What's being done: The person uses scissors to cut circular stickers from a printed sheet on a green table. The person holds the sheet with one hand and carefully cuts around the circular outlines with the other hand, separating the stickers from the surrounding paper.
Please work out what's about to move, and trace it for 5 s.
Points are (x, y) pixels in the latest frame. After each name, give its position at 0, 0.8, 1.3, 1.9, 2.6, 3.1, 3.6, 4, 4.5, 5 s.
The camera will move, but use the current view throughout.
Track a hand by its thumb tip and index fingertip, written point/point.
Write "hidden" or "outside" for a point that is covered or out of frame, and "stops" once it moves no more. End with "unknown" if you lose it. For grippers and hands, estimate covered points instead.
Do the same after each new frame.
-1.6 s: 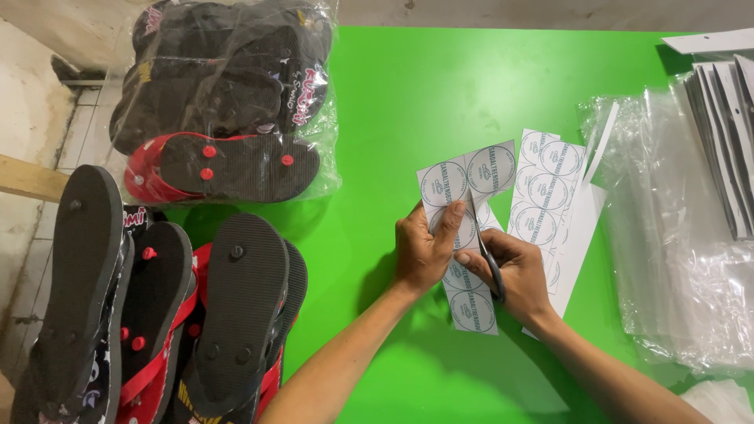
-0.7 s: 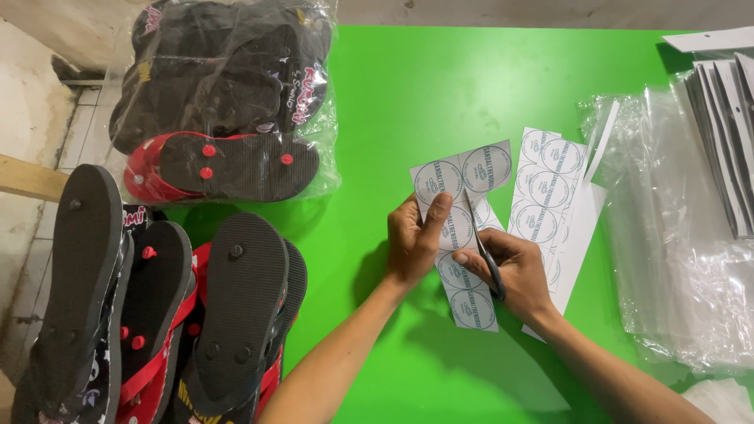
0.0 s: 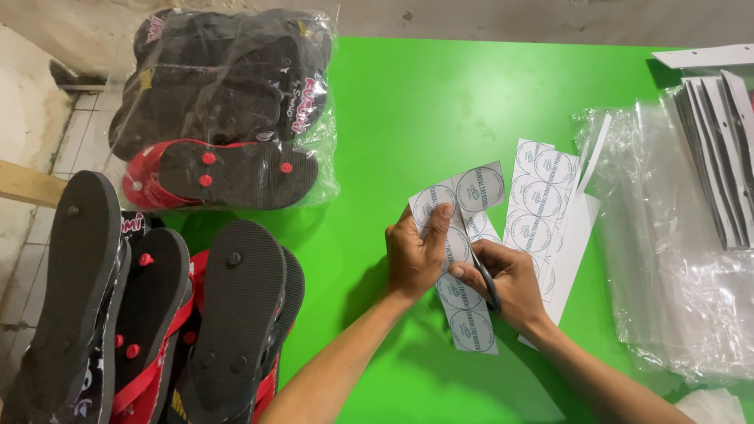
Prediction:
printed sticker strip: (454, 271) (452, 268) (456, 271) (456, 271) (459, 276) (454, 274) (457, 280) stops

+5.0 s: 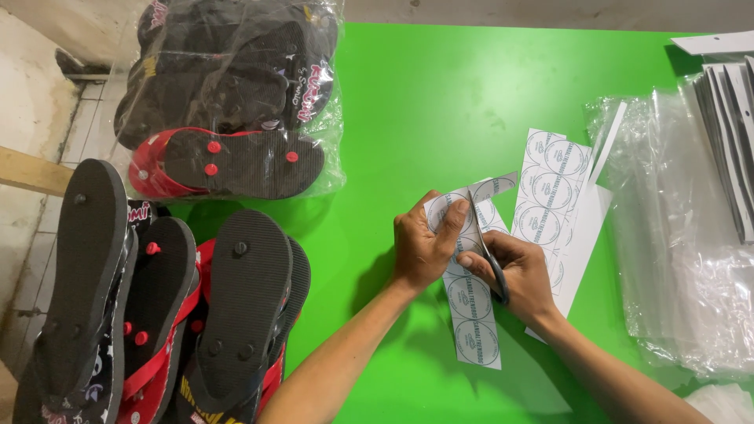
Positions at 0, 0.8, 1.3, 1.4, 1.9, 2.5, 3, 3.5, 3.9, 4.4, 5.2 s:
black-handled scissors: (488, 256) (488, 254) (489, 253) (489, 253) (490, 253) (489, 253) (489, 253) (484, 260) (500, 220) (467, 227) (542, 259)
printed sticker strip: (465, 278) (466, 277) (467, 278) (467, 279) (466, 279) (467, 281) (467, 281) (443, 250) (463, 211) (438, 213) (436, 262)
printed sticker strip: (489, 210) (487, 206) (488, 204) (488, 205) (483, 198) (482, 195) (473, 208) (473, 208) (473, 208) (449, 214) (464, 269)
left hand: (465, 202)/(456, 230) (465, 203)/(454, 231) (468, 206)/(458, 232) (470, 205)/(459, 232) (467, 205)/(457, 231) (471, 207)/(460, 233) (469, 205)/(459, 232) (412, 178)/(420, 194) (420, 183)/(389, 158) (424, 191)/(425, 172) (451, 289)/(457, 241)
right hand: (463, 257)/(471, 258) (461, 257)/(471, 259) (464, 256)/(473, 257) (463, 256)/(472, 257) (461, 256)/(472, 257) (464, 255)/(474, 256) (461, 255)/(474, 260) (454, 274)/(461, 253) (471, 229)/(481, 211) (459, 229)/(472, 194) (502, 259)/(522, 230)

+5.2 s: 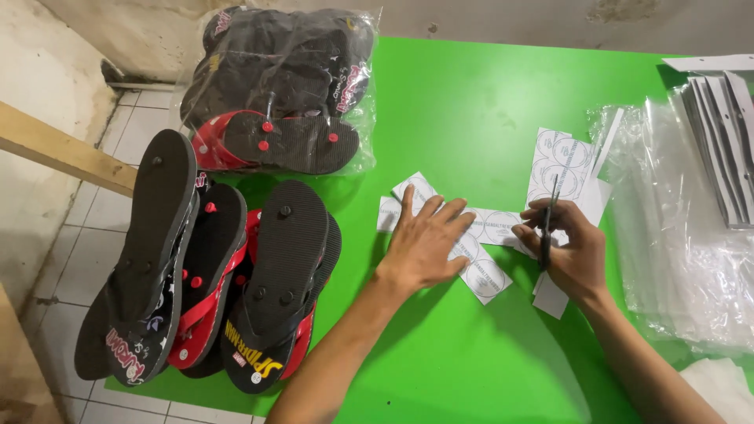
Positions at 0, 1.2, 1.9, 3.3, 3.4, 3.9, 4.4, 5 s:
black-handled scissors: (548, 230) (516, 280) (500, 273) (494, 280) stops
printed sticker strip: (452, 238) (433, 208) (442, 214) (449, 228) stops
printed sticker strip: (481, 225) (477, 250) (496, 249) stops
left hand: (465, 262)/(472, 219) (442, 200)/(440, 200) (457, 201)/(440, 218) (464, 213)/(454, 228) stops
right hand: (512, 230)/(531, 206) (494, 291)/(501, 248) (477, 291)/(477, 275) (475, 300)/(475, 285) (475, 300)/(476, 285) (476, 300)/(476, 285) (477, 296)/(478, 286) (473, 293)/(478, 287)

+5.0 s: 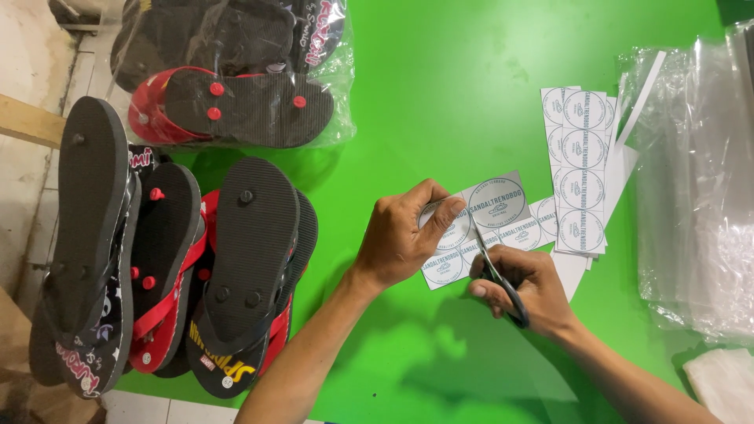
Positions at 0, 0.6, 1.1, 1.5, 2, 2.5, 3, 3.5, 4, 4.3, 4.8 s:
left hand: (460, 202)/(448, 219) (460, 202)/(447, 218) (459, 201)/(449, 218) (461, 201)/(449, 215) (456, 201)/(447, 216) (460, 204)/(452, 220) (463, 209)/(455, 220) stops

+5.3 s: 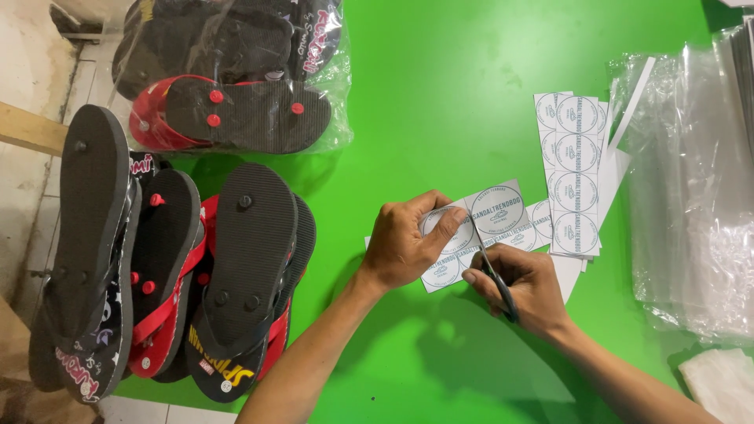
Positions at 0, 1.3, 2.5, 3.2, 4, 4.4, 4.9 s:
right hand: (463, 278)/(473, 277) (461, 280)/(464, 262) (463, 281)/(468, 267) stops

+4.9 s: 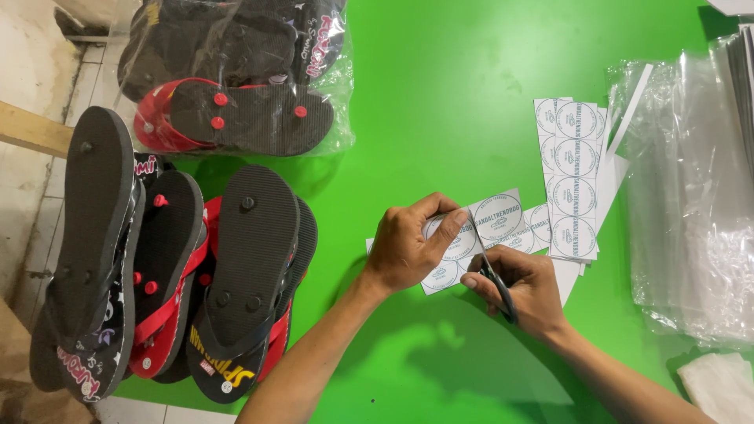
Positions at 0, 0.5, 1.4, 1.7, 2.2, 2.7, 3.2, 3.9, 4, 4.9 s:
black-handled scissors: (488, 265) (488, 265) (487, 265) (487, 264) (489, 264) (487, 263) (488, 264) (488, 262) (488, 262) (510, 248)
single square-cut sticker: hidden hidden hidden (495, 213) (499, 216) (494, 214) (495, 214) (491, 213) (493, 213) (479, 209)
left hand: (461, 214)/(460, 228) (461, 213)/(461, 226) (461, 214)/(464, 223) (462, 213)/(464, 222) (463, 214)/(465, 225) (463, 214)/(464, 225) (462, 213)/(465, 225) (463, 214)/(464, 225) (464, 214)/(465, 225) (472, 228)/(464, 231)
right hand: (462, 281)/(471, 272) (461, 279)/(471, 273) (462, 279)/(471, 276) (463, 280)/(472, 275) (463, 279)/(471, 271) (462, 278)/(471, 274) (462, 277)/(471, 273) (461, 278)/(470, 272) (461, 277)/(470, 273) (469, 258)/(481, 237)

